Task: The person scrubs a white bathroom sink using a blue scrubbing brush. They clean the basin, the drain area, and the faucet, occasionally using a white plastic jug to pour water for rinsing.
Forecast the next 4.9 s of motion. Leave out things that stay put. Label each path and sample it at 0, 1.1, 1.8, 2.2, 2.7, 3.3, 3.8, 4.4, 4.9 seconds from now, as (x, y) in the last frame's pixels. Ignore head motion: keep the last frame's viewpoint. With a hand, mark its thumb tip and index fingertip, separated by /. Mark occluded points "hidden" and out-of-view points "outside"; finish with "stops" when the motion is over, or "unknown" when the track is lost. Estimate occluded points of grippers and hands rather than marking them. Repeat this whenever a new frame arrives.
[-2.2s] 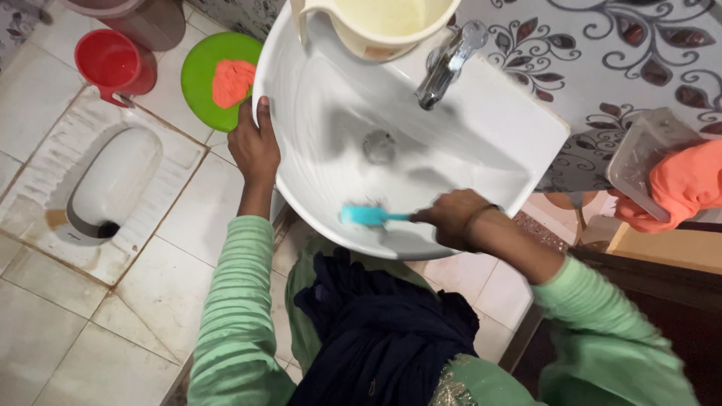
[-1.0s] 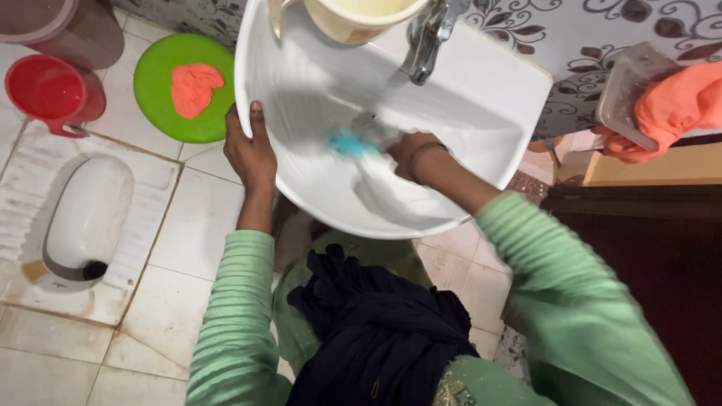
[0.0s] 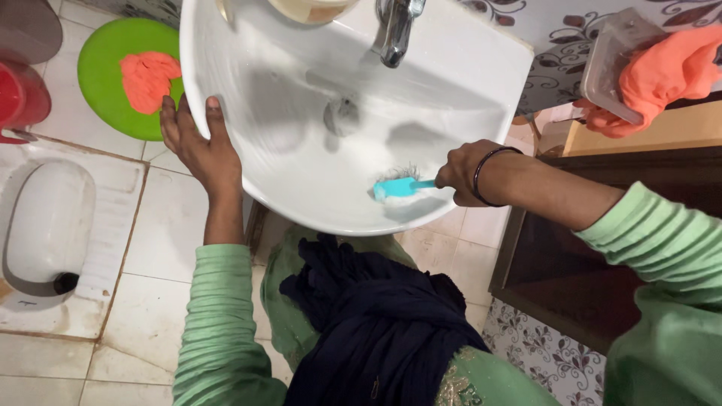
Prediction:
blue scrubbing brush: (420, 185) (389, 163) (363, 117) (371, 165) (386, 186) (357, 96) (296, 117) (324, 135) (303, 98)
right hand: (454, 189)/(435, 184) (411, 176)/(399, 163) (386, 142)/(380, 128) (400, 172)/(383, 154) (421, 192)/(404, 182) (379, 111)/(368, 104) (338, 138)/(320, 123) (359, 152)/(334, 140) (345, 134)/(317, 117)

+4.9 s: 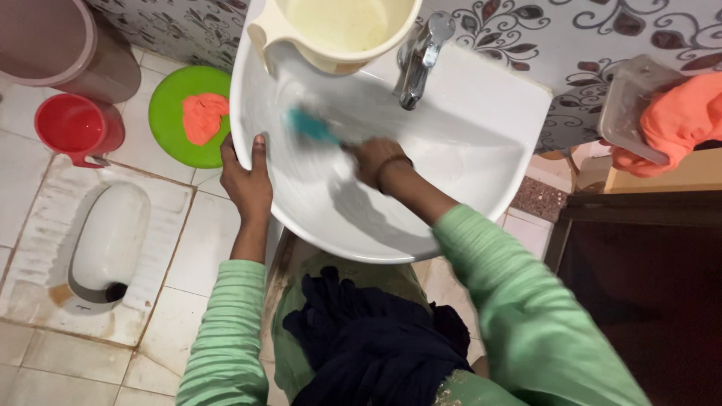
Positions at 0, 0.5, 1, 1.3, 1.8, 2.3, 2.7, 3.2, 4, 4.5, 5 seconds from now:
blue scrubbing brush: (333, 139) (329, 132) (310, 137) (381, 205) (371, 170) (353, 162) (362, 206) (370, 215) (337, 161) (390, 133) (383, 148)
right hand: (370, 173)/(345, 156) (369, 165)/(344, 147) (355, 174)/(335, 153) (420, 198)/(396, 199) (402, 190)/(387, 181) (384, 177)/(368, 171) (413, 207)/(389, 203) (417, 216)/(380, 213) (368, 179)/(341, 162) (413, 159)/(392, 142) (403, 158)/(381, 145)

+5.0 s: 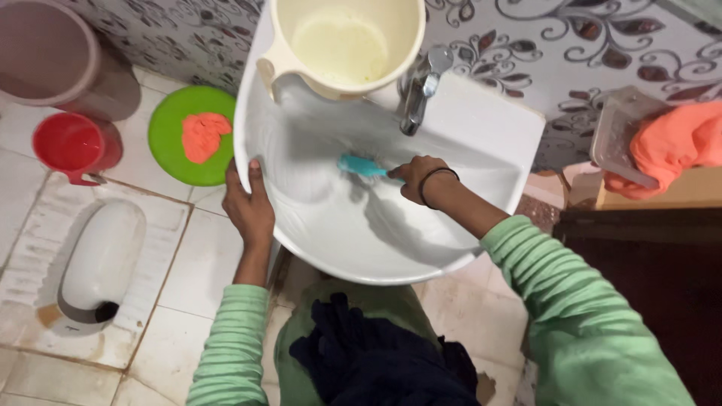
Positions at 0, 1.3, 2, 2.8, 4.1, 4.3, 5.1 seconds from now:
blue scrubbing brush: (382, 171) (341, 208) (414, 244) (323, 222) (432, 266) (375, 272) (382, 285)
left hand: (254, 159)/(240, 152) (334, 228)/(336, 214) (387, 280)/(390, 251) (324, 262)/(323, 235) (406, 298)/(407, 271) (365, 304)/(359, 287) (365, 326)/(356, 312)
right hand: (402, 182)/(381, 168) (455, 233)/(463, 212) (490, 203)/(490, 189) (491, 208)/(490, 196) stops

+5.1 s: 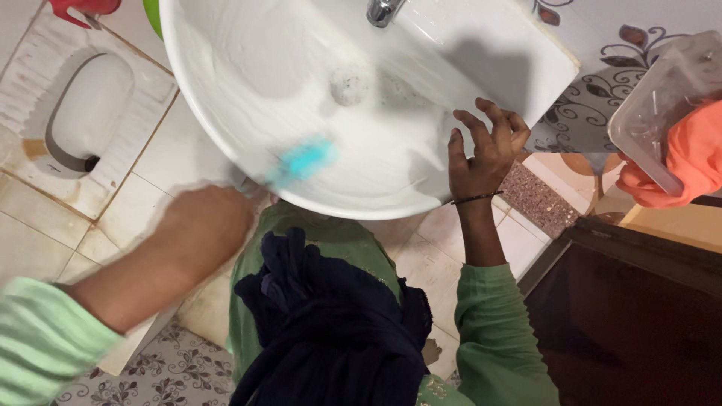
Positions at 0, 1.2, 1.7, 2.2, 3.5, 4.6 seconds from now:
blue scrubbing brush: (279, 175) (326, 97) (294, 41) (240, 29) (310, 107) (234, 58)
left hand: (235, 209)/(238, 195) (305, 104)/(313, 93) (272, 71)/(266, 70) (221, 70)/(230, 50) (283, 139)/(297, 101) (213, 100)/(215, 86)
right hand: (455, 134)/(455, 118) (457, 125)/(459, 104) (459, 125)/(461, 105) (462, 124)/(463, 105) (476, 108)/(478, 118) (504, 110)/(546, 107)

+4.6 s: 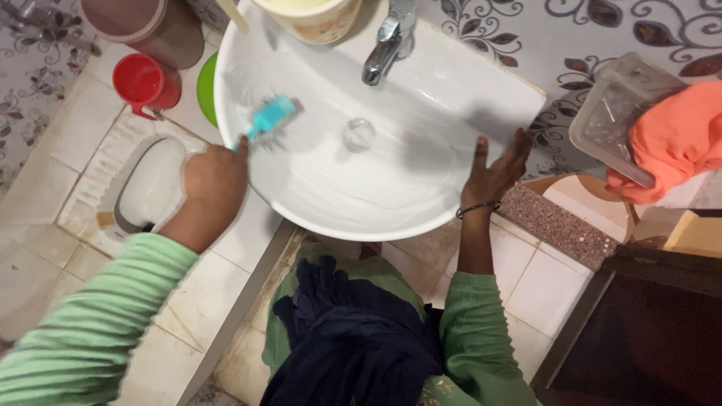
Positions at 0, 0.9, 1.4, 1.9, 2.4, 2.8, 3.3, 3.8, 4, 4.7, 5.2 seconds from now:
blue scrubbing brush: (253, 132) (387, 197) (394, 194) (359, 198) (307, 151) (287, 116) (296, 154) (322, 184) (257, 78) (275, 101) (261, 92)
left hand: (238, 166)/(240, 155) (344, 212)/(355, 193) (349, 211)/(359, 193) (316, 208)/(328, 193) (280, 167)/(298, 147) (267, 132)/(280, 122) (276, 167)/(293, 155) (285, 181)/(305, 171) (231, 95)/(245, 87) (258, 126)/(264, 119) (244, 106)/(250, 102)
right hand: (483, 138)/(524, 130) (463, 134)/(523, 126) (457, 133)/(521, 117) (451, 141)/(510, 122) (408, 164)/(464, 149) (399, 163)/(453, 148) stops

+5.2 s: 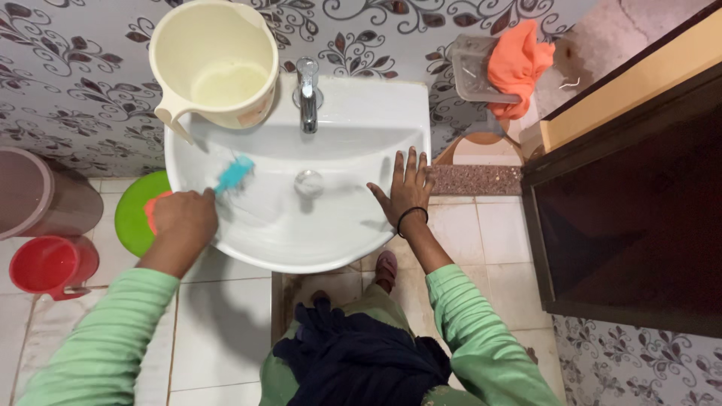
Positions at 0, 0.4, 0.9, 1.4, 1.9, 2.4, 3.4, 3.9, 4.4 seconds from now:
blue scrubbing brush: (221, 188) (285, 222) (337, 227) (350, 230) (265, 196) (262, 199) (256, 205) (318, 222) (352, 225)
left hand: (213, 207)/(214, 203) (265, 229)/(274, 217) (300, 247)/(311, 231) (311, 254)/(322, 235) (255, 217)/(261, 207) (237, 217)/(234, 216) (249, 231)/(252, 227) (299, 238)/(305, 227) (324, 246)/(334, 229)
right hand: (369, 185)/(402, 152) (367, 183)/(401, 149) (369, 184)/(400, 152) (372, 184)/(402, 153) (375, 170)/(404, 137) unknown

